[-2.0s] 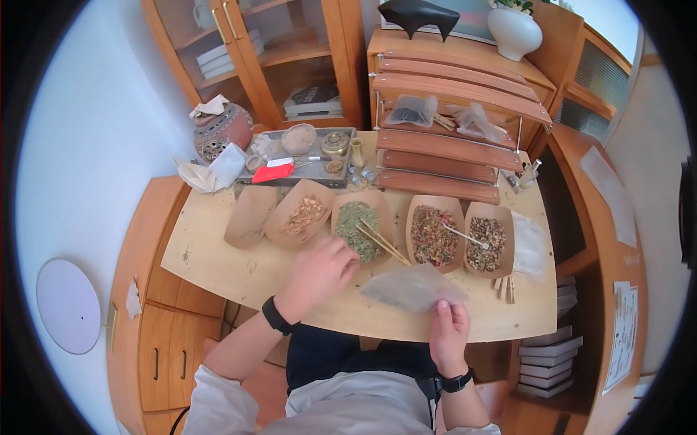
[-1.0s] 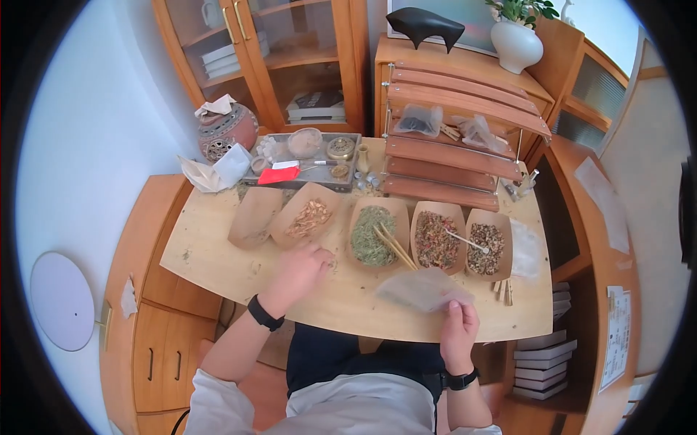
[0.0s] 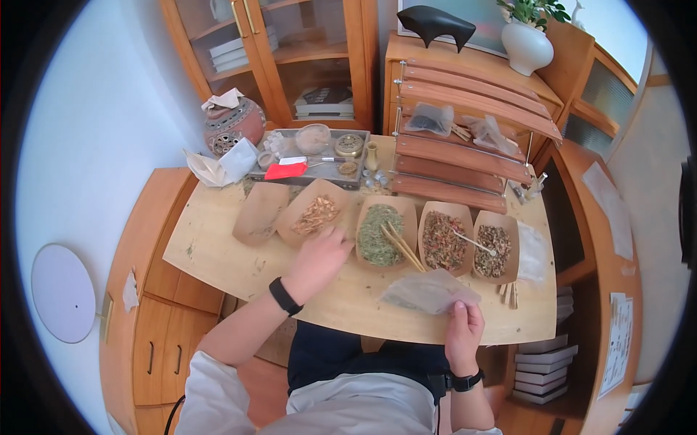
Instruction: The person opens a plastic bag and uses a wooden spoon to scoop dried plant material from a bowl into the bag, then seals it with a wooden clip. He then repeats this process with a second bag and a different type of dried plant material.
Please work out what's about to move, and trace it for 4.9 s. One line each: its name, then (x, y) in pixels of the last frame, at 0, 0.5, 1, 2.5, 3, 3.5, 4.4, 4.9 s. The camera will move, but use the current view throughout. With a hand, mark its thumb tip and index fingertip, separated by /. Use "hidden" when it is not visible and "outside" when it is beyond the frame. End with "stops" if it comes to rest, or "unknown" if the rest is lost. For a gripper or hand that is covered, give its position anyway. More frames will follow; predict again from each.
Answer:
left hand: (340, 256)/(347, 247) (334, 260)/(340, 255) (330, 265)/(334, 257) (332, 264)/(332, 261) (372, 242)/(369, 238) (333, 265)/(329, 263) (361, 244)/(357, 240) (336, 269)/(333, 268)

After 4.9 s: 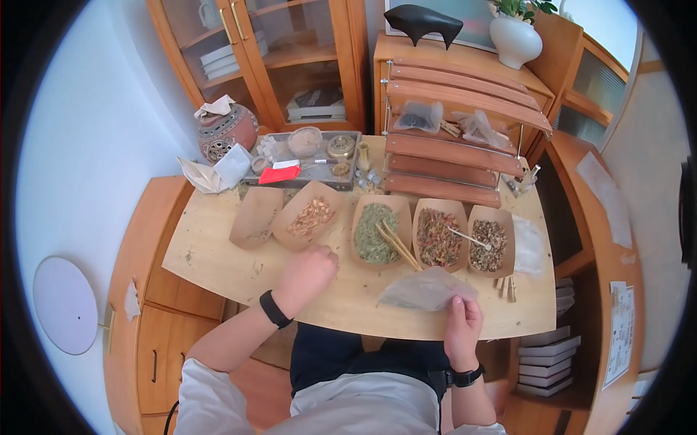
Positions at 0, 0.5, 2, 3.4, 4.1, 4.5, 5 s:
translucent sachet bag: (427, 290) (425, 288) (341, 275) (340, 282) (346, 285) (336, 275) (327, 246)
small long-handled metal spoon: (469, 238) (469, 238) (469, 238) (470, 240) (474, 226) (421, 231) (400, 208)
left hand: (331, 269)/(328, 268) (332, 266)/(332, 263) (315, 276)/(342, 259) (318, 284)/(338, 268) (322, 286)/(342, 271) (317, 273)/(337, 260) (301, 244)/(324, 234)
right hand: (456, 299)/(450, 293) (455, 298)/(450, 292) (420, 305)/(417, 285) (481, 246)/(486, 246) (494, 248)/(496, 251) (452, 245)/(454, 245) (422, 207)/(422, 207)

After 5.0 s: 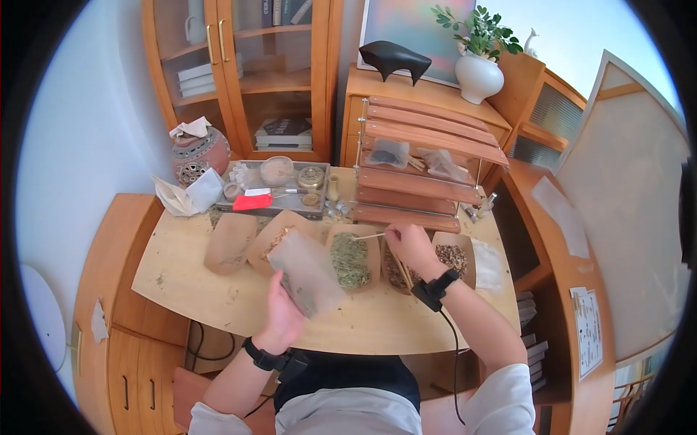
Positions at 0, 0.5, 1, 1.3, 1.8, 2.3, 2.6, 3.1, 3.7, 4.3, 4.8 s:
translucent sachet bag: (306, 272) (308, 269) (310, 269) (311, 268) (314, 266) (321, 265) (325, 259) (309, 269) (321, 263) (307, 267) (308, 269)
small long-handled metal spoon: (369, 236) (363, 257) (363, 253) (378, 234) (373, 231) (370, 255) (374, 263) (368, 260) (367, 242) (378, 263) (368, 262)
right hand: (391, 234)/(390, 235) (381, 251)/(379, 258) (384, 248)/(387, 258) (402, 233)/(406, 243) (401, 228)/(398, 229) (390, 249)/(389, 249) (388, 257)/(385, 264) (387, 255)/(387, 264) (394, 236)/(389, 246) (396, 256)/(397, 261) (391, 256)/(390, 266)

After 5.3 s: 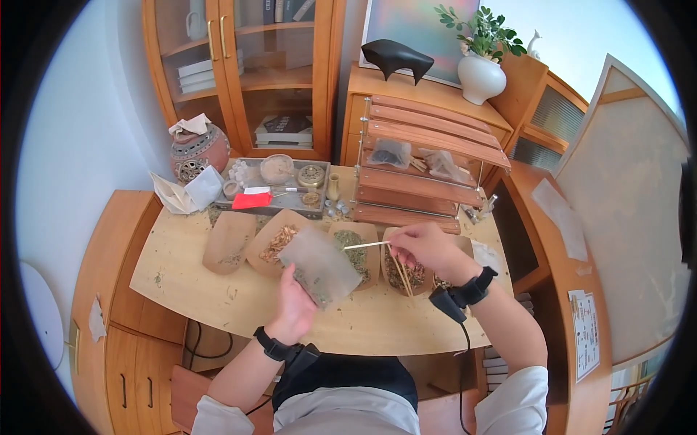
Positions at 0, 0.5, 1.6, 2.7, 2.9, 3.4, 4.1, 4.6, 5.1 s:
translucent sachet bag: (319, 266) (306, 268) (312, 264) (309, 283) stops
wooden tongs: (401, 271) (401, 271) (401, 271) (401, 271) (401, 271) (394, 262) (356, 272) (366, 258) (365, 253)
small long-handled metal spoon: (366, 245) (381, 237) (375, 243) (449, 264) stops
left hand: (293, 262)/(315, 255) (283, 266)/(304, 258) (287, 262)/(310, 255) (285, 284)/(305, 271) (285, 286)/(305, 273) (284, 294)/(304, 280) (280, 292)/(301, 280) (280, 288)/(301, 276) (282, 288)/(303, 274)
right hand: (394, 240)/(390, 248) (405, 234)/(402, 235) (402, 239)/(399, 248) (471, 278)/(475, 270) (430, 282)/(437, 277) (407, 280)/(416, 282) (381, 281)/(387, 277) (385, 265)/(392, 261) (377, 260)/(382, 255)

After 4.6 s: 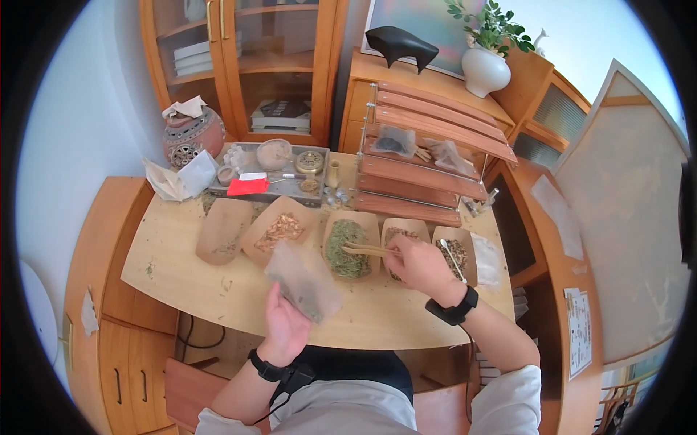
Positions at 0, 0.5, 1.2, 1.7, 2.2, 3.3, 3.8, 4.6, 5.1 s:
translucent sachet bag: (303, 281) (304, 280) (317, 275) (316, 275) (316, 259) (310, 252) (313, 258) (315, 256) (316, 249)
wooden tongs: (370, 250) (369, 246) (373, 245) (367, 252) (376, 238) (380, 228) (385, 231) (368, 251) (382, 230)
left hand: (278, 281)/(300, 267) (280, 281)/(302, 266) (294, 273)/(314, 261) (291, 273)/(312, 261) (291, 257)/(313, 248) (286, 250)/(307, 242) (290, 254)/(311, 246) (291, 251)/(311, 243) (291, 247)/(313, 239)
right hand: (388, 257)/(395, 254) (381, 252)/(385, 247) (391, 244)/(396, 245) (377, 261)/(382, 260) (392, 250)/(392, 248) (397, 233)/(398, 233) (401, 234)/(403, 236) (381, 260)/(384, 261) (404, 241)/(401, 238)

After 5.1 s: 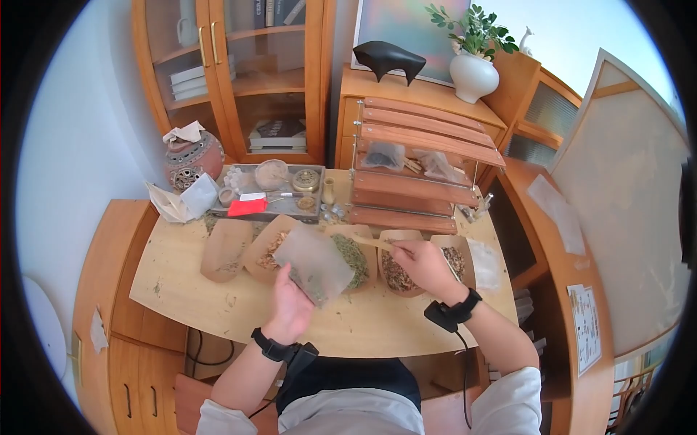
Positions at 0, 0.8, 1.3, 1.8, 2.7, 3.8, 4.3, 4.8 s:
wooden tongs: (375, 243) (387, 259) (368, 270) (360, 269) (363, 252) (356, 263) (365, 258) (365, 238)
right hand: (396, 252)/(394, 249) (407, 262)/(409, 265) (378, 270)/(382, 277) (374, 277)/(377, 280) (388, 258)/(385, 259) (371, 272)/(374, 276) (379, 266)/(379, 267) (389, 250)/(386, 251)

